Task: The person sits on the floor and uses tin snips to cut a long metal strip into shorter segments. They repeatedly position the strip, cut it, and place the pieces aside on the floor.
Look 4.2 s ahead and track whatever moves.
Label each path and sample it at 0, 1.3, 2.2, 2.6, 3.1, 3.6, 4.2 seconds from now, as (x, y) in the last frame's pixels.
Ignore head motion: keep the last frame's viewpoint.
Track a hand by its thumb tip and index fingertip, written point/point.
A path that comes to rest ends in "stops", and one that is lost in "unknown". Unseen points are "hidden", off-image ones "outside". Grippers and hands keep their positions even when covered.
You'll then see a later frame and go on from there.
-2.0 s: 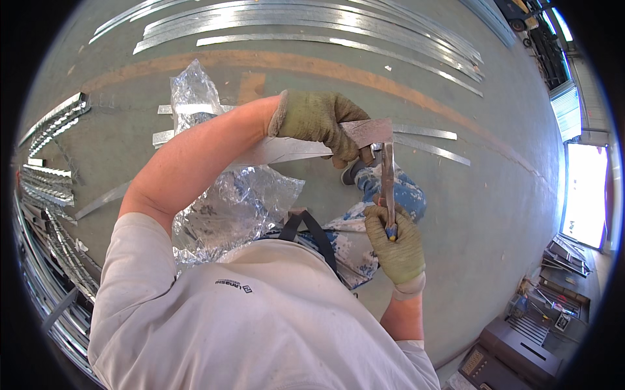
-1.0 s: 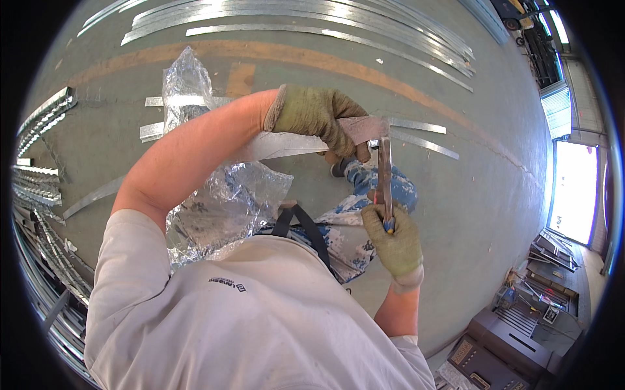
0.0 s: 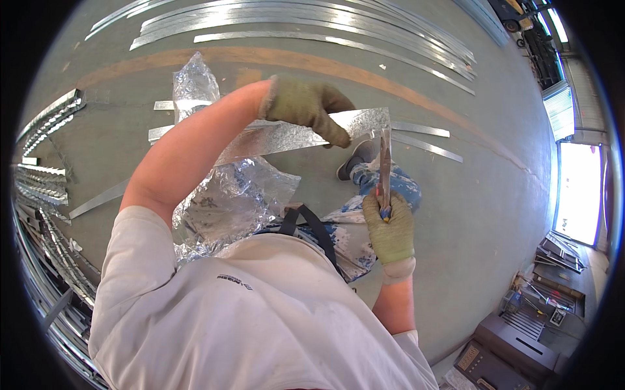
long galvanized metal strip: (269, 139) (260, 149) (258, 153) (256, 154) (267, 148) (265, 148) (239, 152)
plier-like snips with red and blue handles: (385, 175) (310, 186) (308, 188) (305, 190) (308, 187) (316, 185) (317, 180)
left hand: (341, 145)/(349, 133) (312, 135)/(315, 133) (315, 141)/(318, 134) (314, 142)/(316, 134) (316, 139)/(320, 130) (317, 136)/(319, 125) (291, 146)/(311, 118)
right hand: (367, 201)/(372, 199) (301, 219)/(306, 212) (299, 220)/(308, 220) (302, 224)/(308, 236) (305, 218)/(300, 231) (304, 217)/(299, 217) (302, 215)/(305, 218)

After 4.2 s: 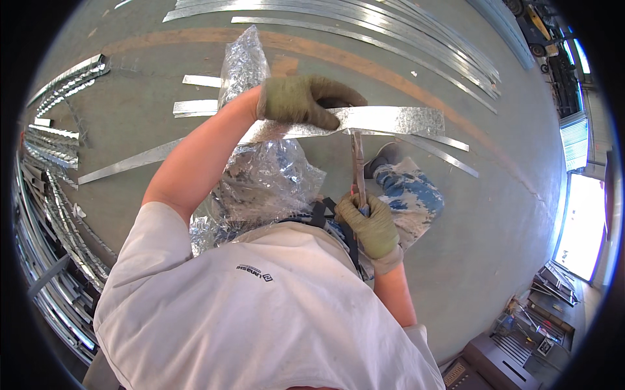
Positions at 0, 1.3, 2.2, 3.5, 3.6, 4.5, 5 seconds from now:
long galvanized metal strip: (288, 131) (196, 137) (329, 110) (352, 112) stops
plier-like snips with red and blue handles: (358, 172) (378, 163) (437, 148) (368, 165) (367, 164) (368, 161) (373, 163)
left hand: (344, 133)/(364, 110) (372, 140)/(379, 118) (382, 104)/(375, 90) (354, 128)/(348, 125) stops
right hand: (340, 203)/(340, 207) (363, 187)/(372, 186) (413, 166)/(421, 168) (351, 191)/(354, 192) (350, 190)/(354, 190) (355, 185)/(363, 187) (363, 184)/(374, 190)

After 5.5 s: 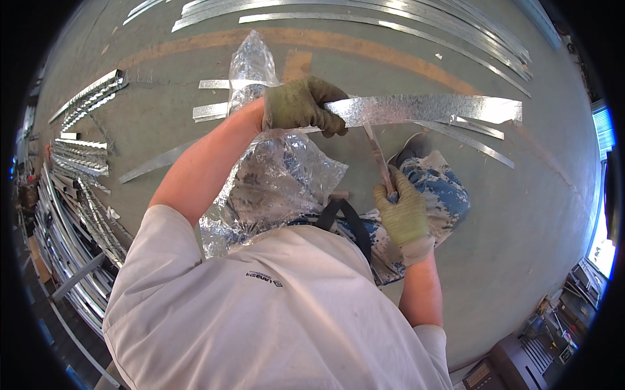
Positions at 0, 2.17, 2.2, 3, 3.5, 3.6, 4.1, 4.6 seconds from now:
long galvanized metal strip: (352, 110) (368, 113) (368, 112) (368, 113) (367, 113) (368, 114) (334, 132) (340, 130)
plier-like snips with red and blue handles: (381, 161) (384, 171) (385, 171) (387, 169) (387, 170) (387, 171) (400, 166) (395, 158)
left hand: (339, 130)/(353, 115) (361, 135)/(386, 110) (362, 136)/(387, 110) (364, 137)/(388, 110) (363, 135)/(389, 112) (364, 135)/(389, 112) (381, 137)/(396, 112) (382, 135)/(394, 122)
right hand: (378, 187)/(390, 170) (370, 203)/(376, 190) (371, 203)/(377, 188) (371, 195)/(381, 186) (365, 200)/(375, 183) (364, 204)/(372, 184) (386, 194)/(399, 181) (384, 189)/(407, 178)

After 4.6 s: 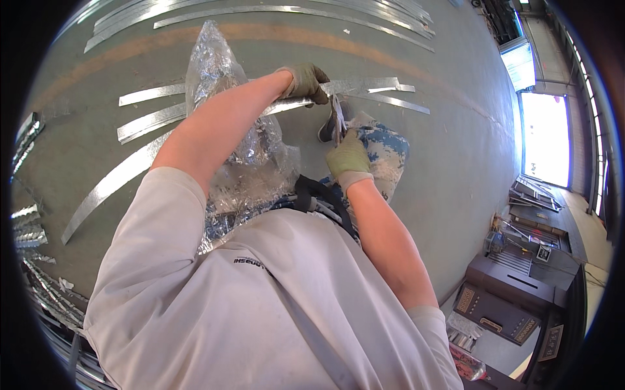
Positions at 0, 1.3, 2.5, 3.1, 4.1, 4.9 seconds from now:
long galvanized metal strip: (283, 106) (319, 68) (290, 97) stops
plier-like snips with red and blue handles: (338, 120) (375, 94) (334, 126) (334, 123) (330, 128) (332, 128)
left hand: (325, 101)/(331, 89) (314, 85)/(304, 84) (335, 80)/(328, 77) (337, 81)/(331, 79) (342, 88)/(340, 80) (334, 92)/(330, 86)
right hand: (336, 148)/(351, 134) (364, 123)/(392, 100) (335, 152)/(337, 131) (335, 147)/(342, 124) (337, 149)/(333, 138) (351, 151)/(322, 157)

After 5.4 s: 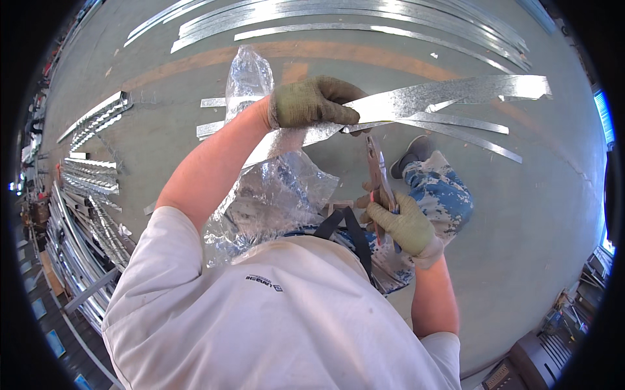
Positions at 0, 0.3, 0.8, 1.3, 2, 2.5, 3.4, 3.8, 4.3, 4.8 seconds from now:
long galvanized metal strip: (322, 132) (341, 115) (343, 115) (345, 114) (312, 139) (328, 131) (221, 169) (245, 158) (287, 142) (298, 146)
plier-like snips with red and blue handles: (378, 177) (368, 172) (369, 167) (370, 165) (378, 161) (377, 149) (382, 149) (371, 146) (448, 129) (424, 144)
left hand: (355, 120)/(368, 105) (342, 139)/(364, 105) (342, 139)/(364, 105) (344, 140)/(364, 108) (352, 137)/(371, 113) (362, 130)/(373, 115) (353, 129)/(364, 107) (300, 129)/(309, 115) (354, 111)/(357, 101) (345, 135)/(343, 111)
right hand: (367, 207)/(363, 193) (357, 200)/(360, 193) (359, 196)/(366, 184) (357, 196)/(365, 174) (370, 191)/(383, 162) (372, 180)/(394, 157) (372, 182)/(399, 147) (372, 188)/(396, 142) (434, 170)/(465, 130) (414, 176)/(440, 147)

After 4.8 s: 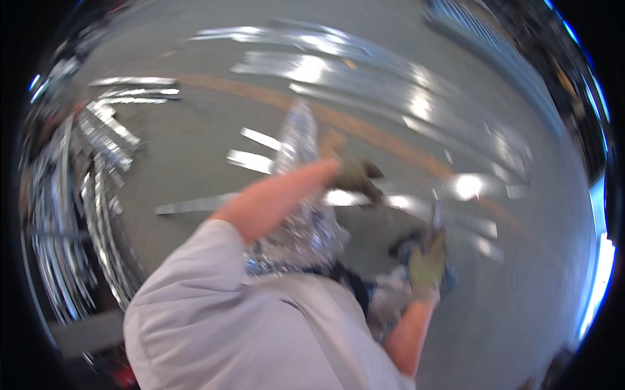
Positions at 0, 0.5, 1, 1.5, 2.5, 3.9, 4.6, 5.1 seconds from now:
long galvanized metal strip: (342, 198) (388, 192) (362, 199) (359, 200) (355, 200) (358, 200) (374, 192) (373, 192)
plier-like snips with red and blue handles: (434, 224) (409, 254) (382, 240) (380, 238) (382, 237) (374, 235) (377, 245) (377, 238)
left hand: (383, 201)/(382, 184) (387, 202)/(388, 199) (385, 197)/(387, 194) (387, 198)/(391, 196) (386, 198)/(388, 192) (386, 201)/(390, 195) (365, 207)/(390, 188) (365, 208)/(391, 188)
right hand: (420, 247)/(444, 229) (396, 267)/(399, 256) (370, 264)/(375, 252) (371, 261)/(383, 243) (376, 254)/(389, 238) (370, 256)/(354, 251) (366, 260)/(366, 253) (365, 255)/(370, 248)

